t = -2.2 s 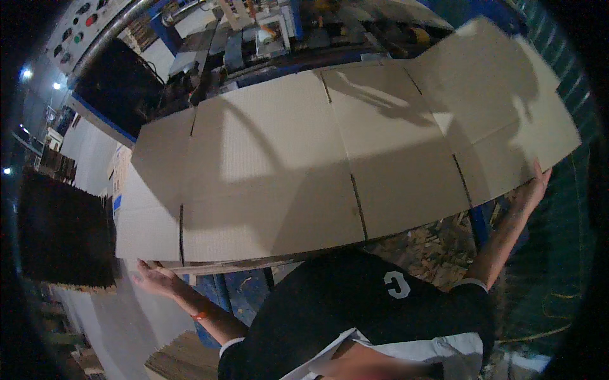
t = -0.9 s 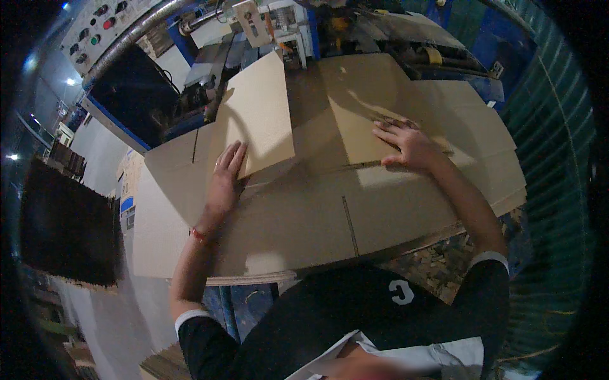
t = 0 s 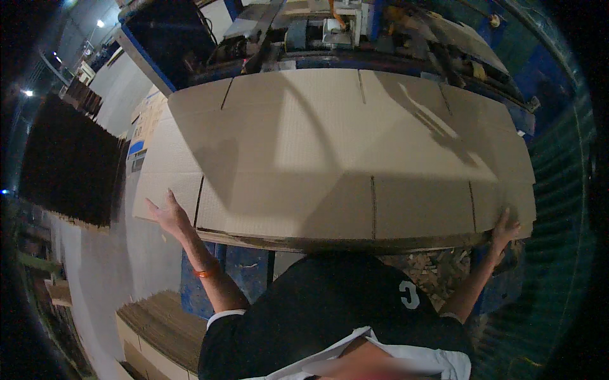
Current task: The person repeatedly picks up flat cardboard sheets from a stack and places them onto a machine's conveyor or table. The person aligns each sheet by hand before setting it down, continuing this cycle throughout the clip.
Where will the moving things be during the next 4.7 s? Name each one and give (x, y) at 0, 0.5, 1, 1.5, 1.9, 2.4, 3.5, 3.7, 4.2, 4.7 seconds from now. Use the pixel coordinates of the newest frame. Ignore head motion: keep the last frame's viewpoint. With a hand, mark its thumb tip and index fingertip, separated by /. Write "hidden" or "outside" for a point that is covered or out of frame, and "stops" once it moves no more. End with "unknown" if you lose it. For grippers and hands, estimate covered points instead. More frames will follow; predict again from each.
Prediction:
flat brown cardboard box blank: (333, 147) (350, 140) (349, 169) (347, 155) (350, 111) (347, 85) hidden hidden hidden hidden
flat brown cardboard box blank: hidden (327, 225) (327, 225) (327, 225) (327, 225) (327, 225) (354, 135) (350, 128) (350, 168) (353, 147)
left hand: (167, 190)/(147, 198) (107, 195)/(102, 194) (155, 209)/(154, 196) (254, 220)/(274, 201) (270, 157)/(285, 130) (260, 107)/(262, 87) (128, 184)/(120, 190) (121, 189)/(127, 184) (197, 233)/(195, 216) (234, 209)/(250, 187)
right hand: (504, 210)/(516, 209) (537, 199)/(545, 204) (519, 247)/(535, 238) (424, 249)/(421, 226) (440, 182)/(443, 151) (428, 124)/(435, 109) (542, 193)/(552, 196) (560, 186)/(567, 185) (421, 268)/(420, 264) (429, 237)/(434, 206)

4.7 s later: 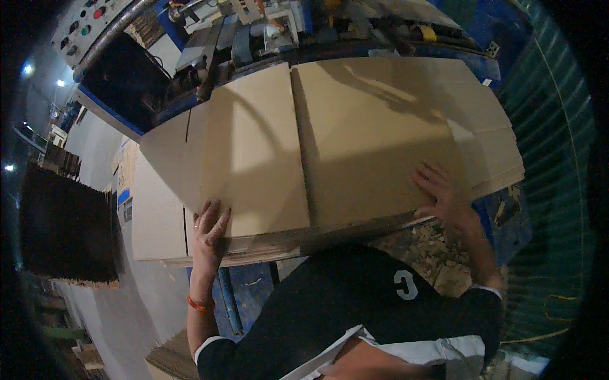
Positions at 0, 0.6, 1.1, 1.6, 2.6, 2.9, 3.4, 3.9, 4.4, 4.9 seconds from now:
flat brown cardboard box blank: (319, 142) (299, 91) (296, 57) hidden hidden hidden hidden hidden hidden hidden
flat brown cardboard box blank: (167, 180) (167, 180) (167, 180) (302, 144) (275, 181) (311, 148) (320, 144) (313, 140) (318, 143) (318, 133)
left hand: (222, 231)/(229, 207) (224, 148)/(223, 121) (225, 127)/(214, 100) (163, 228)/(147, 242) (218, 239)/(213, 217) (247, 230)/(257, 208) (201, 175)/(195, 157) (197, 134)/(198, 139) (201, 134)/(200, 138) (258, 216)/(243, 173)
right hand: (417, 208)/(413, 177) (393, 109)/(395, 90) (379, 92)/(383, 83) (485, 169)/(501, 170) (442, 226)/(438, 217) (423, 216)/(407, 203) (447, 109)/(447, 107) (430, 87)/(435, 89) (430, 99)/(434, 93) (431, 155)/(433, 125)

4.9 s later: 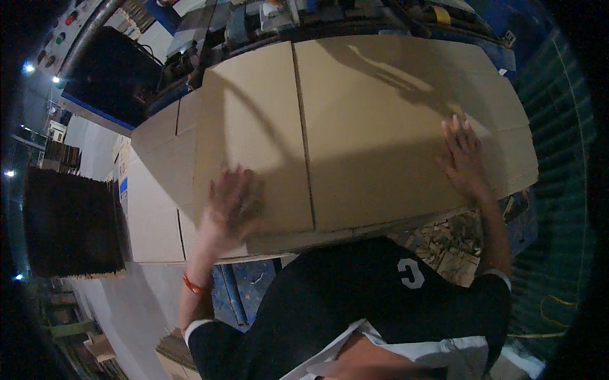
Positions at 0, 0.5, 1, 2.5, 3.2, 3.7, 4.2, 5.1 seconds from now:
flat brown cardboard box blank: (319, 133) (318, 124) (310, 72) hidden hidden hidden hidden hidden
flat brown cardboard box blank: (162, 180) (162, 180) (162, 180) (322, 158) (317, 130) (306, 60) hidden hidden
flat brown cardboard box blank: hidden hidden hidden hidden (159, 186) (159, 186) (320, 137) (314, 184)
left hand: (256, 216)/(239, 170) (243, 215)/(231, 183) (236, 135)/(235, 109) (131, 257)/(131, 246) (242, 224)/(253, 199) (247, 106)/(237, 78) (154, 234)/(147, 241) (192, 256)/(180, 240)
right hand: (443, 151)/(448, 119) (429, 213)/(432, 160) (418, 110)/(414, 82) (515, 222)/(531, 204) (422, 209)/(419, 175) (400, 95)/(402, 65) (496, 163)/(512, 160) (455, 240)/(460, 226)

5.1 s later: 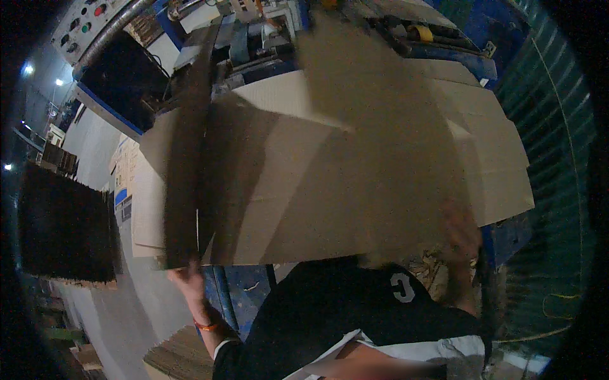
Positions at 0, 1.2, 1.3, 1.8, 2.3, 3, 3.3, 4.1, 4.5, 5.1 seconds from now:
flat brown cardboard box blank: (309, 176) (304, 48) (303, 41) hidden hidden hidden hidden hidden hidden hidden
flat brown cardboard box blank: (495, 157) (495, 157) (495, 157) (324, 141) (318, 164) (318, 153) (318, 144) (298, 70) hidden hidden
flat brown cardboard box blank: hidden hidden hidden hidden hidden (163, 179) (163, 179) (163, 179) (318, 137) (318, 129)
left hand: (190, 251)/(179, 234) (206, 149)/(195, 123) (167, 190)/(147, 183) (156, 226)/(140, 227) (163, 249)/(155, 246) (235, 243)/(247, 223) (227, 231)/(236, 209) (233, 122)/(221, 101) (150, 228)/(135, 231) (119, 250)/(120, 243)
right hand: (445, 229)/(448, 214) (415, 105)/(419, 81) (483, 126)/(499, 117) (532, 134)/(532, 130) unknown

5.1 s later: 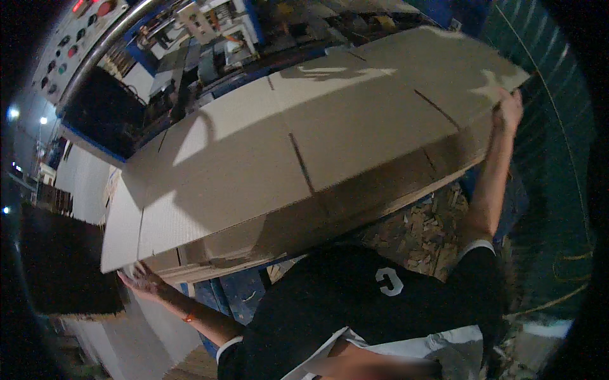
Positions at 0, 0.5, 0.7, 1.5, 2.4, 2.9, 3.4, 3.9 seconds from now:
flat brown cardboard box blank: (276, 133) (290, 164) (288, 159) (257, 75) hidden hidden hidden hidden
flat brown cardboard box blank: (304, 218) (304, 218) (304, 218) (304, 218) (286, 145) (290, 167) (289, 154) (271, 95)
left hand: (119, 275)/(119, 269) (198, 250)/(189, 232) (232, 244)/(241, 223) (209, 131)/(193, 109) (143, 273)/(136, 273) (151, 270)/(138, 262) (222, 239)/(230, 215) (220, 151)/(207, 125)
right hand: (499, 85)/(506, 77) (396, 218)/(383, 215) (388, 219)/(373, 214) (348, 95)/(346, 71) (474, 130)/(484, 134) (451, 185)/(453, 172) (402, 201)/(393, 182) (358, 112)/(352, 91)

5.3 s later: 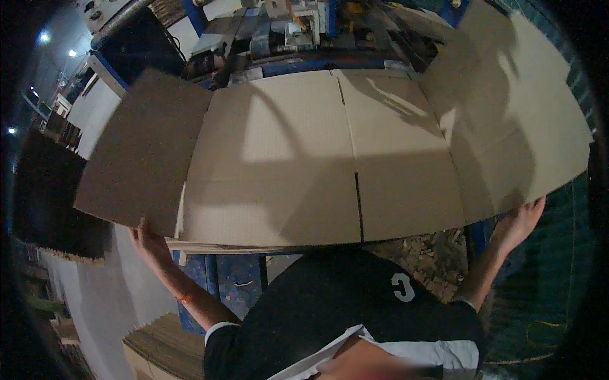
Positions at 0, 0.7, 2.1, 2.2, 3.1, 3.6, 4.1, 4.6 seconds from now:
flat brown cardboard box blank: (319, 157) (324, 139) (349, 48) hidden hidden hidden hidden hidden
flat brown cardboard box blank: hidden (167, 169) (167, 169) (331, 130) (337, 154) (329, 147) (320, 104) (318, 62)
left hand: (143, 221)/(137, 210) (235, 217)/(245, 191) (155, 177)/(129, 178) (146, 208)/(129, 222) (132, 216)/(120, 210) (251, 221)/(269, 200) (242, 161)/(248, 129) (259, 96)/(251, 72)
right hand: (521, 197)/(534, 186) (421, 211)/(416, 185) (420, 118)/(430, 101) (489, 160)/(506, 169) (521, 192)/(539, 178) (418, 224)/(408, 216) (406, 176)/(403, 139) (388, 101)/(392, 86)

